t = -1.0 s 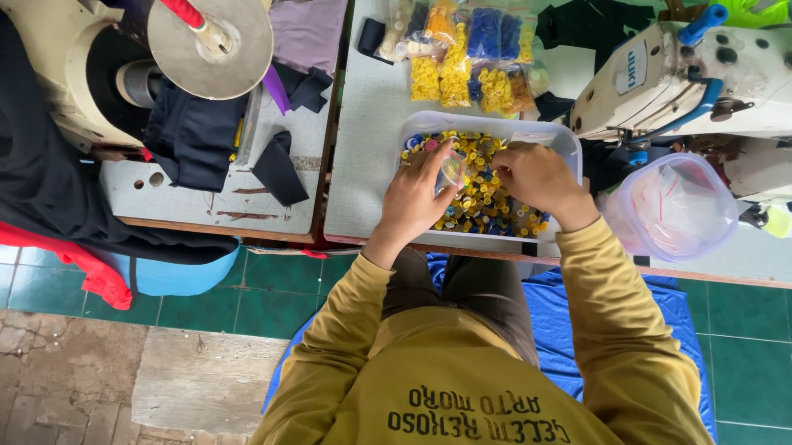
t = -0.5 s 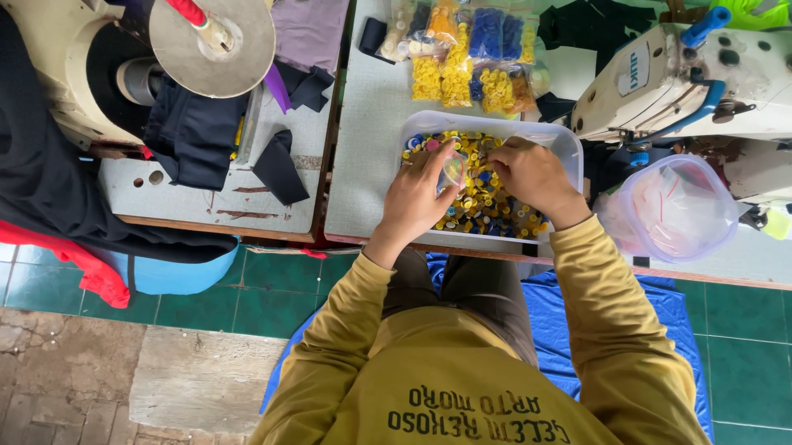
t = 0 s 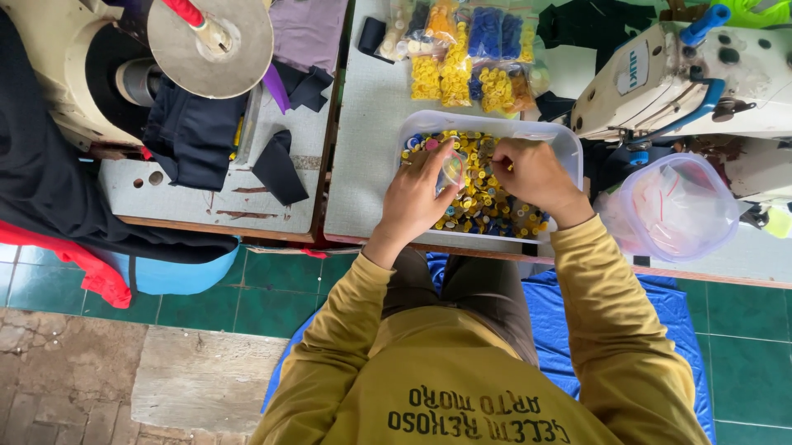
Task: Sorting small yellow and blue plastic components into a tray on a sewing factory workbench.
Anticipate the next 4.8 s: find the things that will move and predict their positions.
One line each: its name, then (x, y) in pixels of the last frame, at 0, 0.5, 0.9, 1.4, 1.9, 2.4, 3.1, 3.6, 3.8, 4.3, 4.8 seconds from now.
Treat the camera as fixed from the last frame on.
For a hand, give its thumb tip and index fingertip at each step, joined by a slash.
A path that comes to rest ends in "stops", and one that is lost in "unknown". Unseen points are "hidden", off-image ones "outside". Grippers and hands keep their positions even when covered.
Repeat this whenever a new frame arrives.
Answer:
small blue plastic button: hidden hidden hidden (487, 169) (465, 162) hidden hidden hidden hidden hidden hidden
right hand: (493, 163)/(494, 160) (501, 157)/(491, 156) (494, 168)/(491, 164) (495, 170)/(495, 166) (471, 164)/(470, 159) (473, 163)/(455, 163) (472, 179)/(462, 178) (489, 172)/(475, 174) (472, 197)/(465, 196) (467, 196)/(457, 192) (475, 202)/(460, 206)

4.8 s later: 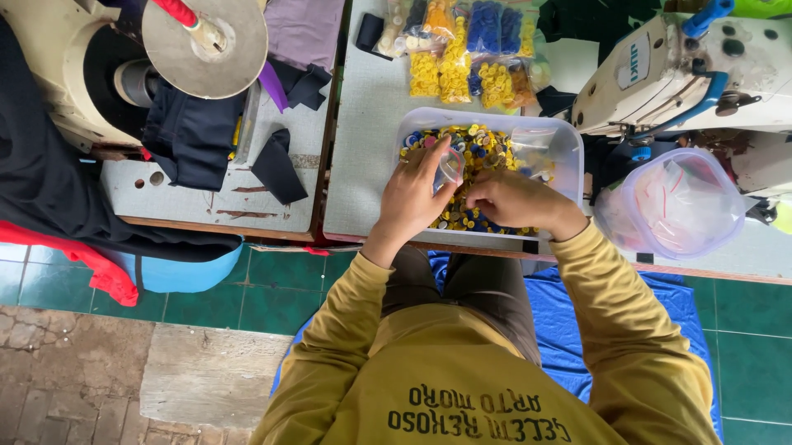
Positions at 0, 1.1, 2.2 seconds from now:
right hand: (476, 200)/(461, 204) (472, 161)/(466, 157) (482, 155)/(475, 151)

